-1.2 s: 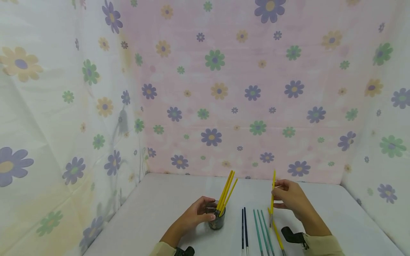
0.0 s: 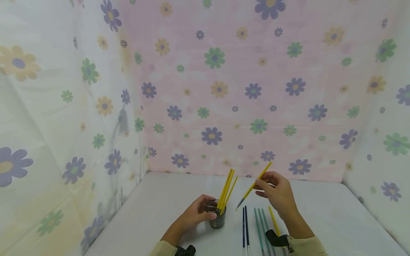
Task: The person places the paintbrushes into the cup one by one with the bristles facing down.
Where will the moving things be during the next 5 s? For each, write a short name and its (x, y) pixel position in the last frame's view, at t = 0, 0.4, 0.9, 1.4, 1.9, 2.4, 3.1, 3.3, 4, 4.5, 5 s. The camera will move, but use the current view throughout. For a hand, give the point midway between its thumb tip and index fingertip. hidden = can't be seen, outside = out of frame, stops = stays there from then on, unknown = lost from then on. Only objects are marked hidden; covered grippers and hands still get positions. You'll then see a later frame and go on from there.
yellow paintbrush: (252, 186) (246, 188) (235, 195) (230, 199) stops
right hand: (253, 179) (245, 181) (236, 188) (229, 194) (227, 197) (231, 196) (244, 198) (251, 201) (266, 212) (269, 221) (270, 224)

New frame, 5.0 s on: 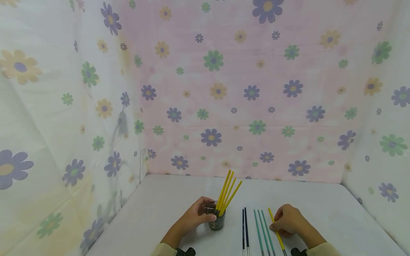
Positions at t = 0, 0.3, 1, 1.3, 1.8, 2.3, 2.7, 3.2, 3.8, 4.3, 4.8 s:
yellow paintbrush: (279, 235) (280, 236) (284, 236) (283, 232) (279, 222) (272, 206) (268, 194) (260, 191) (247, 188) (237, 191) (229, 199)
right hand: (269, 225) (272, 225) (276, 222) (274, 217) (270, 206) (266, 192) (263, 182) (257, 180) (247, 180) (236, 184) (229, 191)

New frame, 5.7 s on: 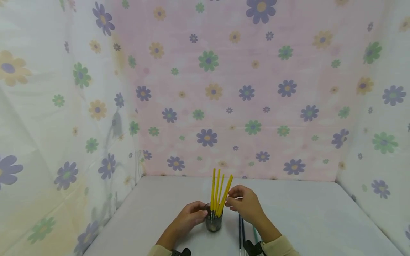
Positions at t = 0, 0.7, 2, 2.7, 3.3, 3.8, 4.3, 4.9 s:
teal paintbrush: (263, 234) (263, 234) (263, 234) (263, 234) (269, 236) (273, 236) stops
right hand: (223, 196) (232, 202) (258, 218) (261, 219) (262, 219) (267, 220) (265, 222) (265, 218)

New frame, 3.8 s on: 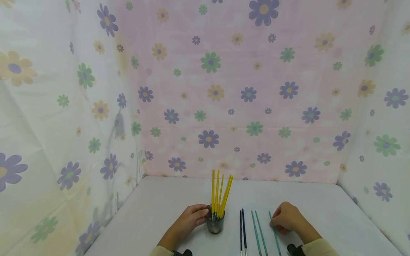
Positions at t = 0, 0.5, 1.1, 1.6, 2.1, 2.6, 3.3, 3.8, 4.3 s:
teal paintbrush: (276, 238) (275, 237) (277, 237) (277, 234) (278, 221) (271, 206) (260, 191) (244, 190) (233, 197)
left hand: (206, 207) (206, 207) (206, 207) (206, 207) (206, 207) (209, 205) (214, 211) stops
right hand: (268, 222) (267, 223) (267, 220) (267, 215) (266, 203) (263, 188) (257, 179) (244, 180) (234, 186)

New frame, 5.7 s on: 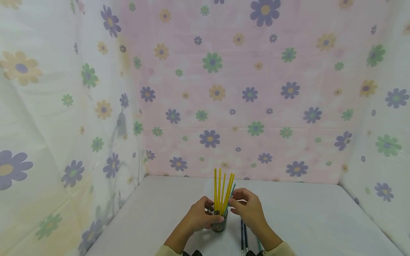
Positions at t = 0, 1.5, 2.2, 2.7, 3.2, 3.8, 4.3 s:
teal paintbrush: (263, 236) (263, 236) (263, 236) (264, 237) (267, 236) (270, 233) (267, 224)
right hand: (226, 196) (241, 207) (254, 219) (256, 223) (259, 221) (260, 215) (260, 202)

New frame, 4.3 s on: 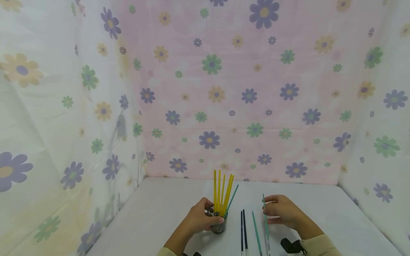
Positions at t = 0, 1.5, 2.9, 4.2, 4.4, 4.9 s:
teal paintbrush: (267, 225) (249, 186) (228, 205) stops
right hand: (259, 203) (249, 173) (228, 192) (242, 206) (246, 209) (249, 218)

